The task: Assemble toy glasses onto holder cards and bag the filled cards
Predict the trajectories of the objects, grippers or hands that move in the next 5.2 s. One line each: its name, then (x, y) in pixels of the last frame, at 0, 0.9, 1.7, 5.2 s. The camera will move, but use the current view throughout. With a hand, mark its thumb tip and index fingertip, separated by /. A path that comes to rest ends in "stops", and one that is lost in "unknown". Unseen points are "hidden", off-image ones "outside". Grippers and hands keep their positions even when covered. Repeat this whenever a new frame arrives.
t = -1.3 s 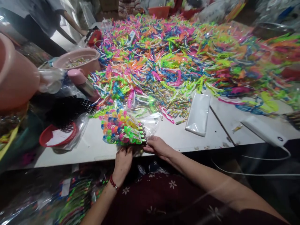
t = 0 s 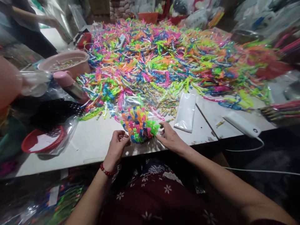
clear bag of colorful toy glasses: (140, 124) (133, 119) (106, 111) (86, 136)
left hand: (130, 138)/(125, 133) (112, 119)/(114, 121) (40, 60)/(49, 68) (16, 136)/(27, 144)
right hand: (157, 136)/(157, 125) (149, 113)/(151, 119) (122, 87)/(128, 97) (139, 152)/(142, 152)

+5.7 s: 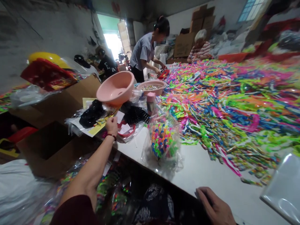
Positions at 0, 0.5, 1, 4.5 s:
clear bag of colorful toy glasses: (163, 140) (163, 140) (171, 148) hidden
white paper label: (119, 117) (160, 137) (173, 137) hidden
left hand: (116, 117)/(117, 119) (162, 132)/(163, 133) (172, 132)/(170, 134) unknown

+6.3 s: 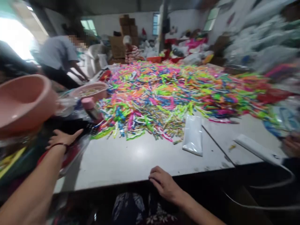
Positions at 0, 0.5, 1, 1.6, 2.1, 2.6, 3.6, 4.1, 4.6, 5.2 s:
black perforated holder card: hidden hidden (91, 136) (131, 161) (136, 156) (135, 158) (140, 155) (139, 156) (139, 156) (137, 158)
yellow-green toy glasses: hidden hidden hidden (151, 136) (129, 135) (121, 139) (128, 133) (126, 137) stops
green toy glasses: hidden hidden hidden hidden (147, 128) (147, 128) (151, 123) (144, 133) (138, 135) (144, 132)
right hand: (153, 179)/(149, 181) (164, 142)/(162, 140) (162, 127)/(162, 125) (150, 149)/(151, 148) (130, 147)/(131, 149) (128, 149)/(128, 150) (157, 132)/(158, 132) (138, 145)/(139, 146) (138, 152)/(138, 149) (139, 147)/(139, 146)

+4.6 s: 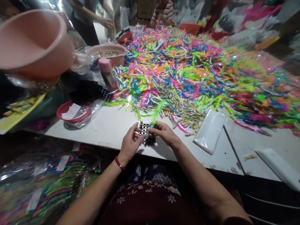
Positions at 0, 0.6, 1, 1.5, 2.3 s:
black perforated holder card: (147, 134) (146, 135) (146, 135) (140, 134) (146, 131)
green toy glasses: (157, 112) (161, 112) (148, 115) (138, 116) (135, 116)
left hand: (144, 135)/(142, 127) (109, 160)/(107, 161) (125, 162)/(119, 165) (143, 134)/(142, 131) (142, 133)/(139, 127)
right hand: (149, 130)/(149, 127) (149, 126)/(148, 125) (144, 127)/(143, 128) (141, 127)/(140, 126) (175, 109)/(173, 111)

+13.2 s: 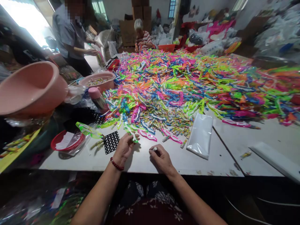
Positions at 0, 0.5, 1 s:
green toy glasses: (131, 133) (137, 151) (137, 156)
small metallic pen-like insert: (156, 149) (155, 156) (159, 160)
left hand: (135, 134)/(135, 133) (149, 154)/(145, 151) (152, 156)/(148, 154)
right hand: (151, 150)/(150, 151) (150, 160)/(149, 157) (158, 162)/(156, 158)

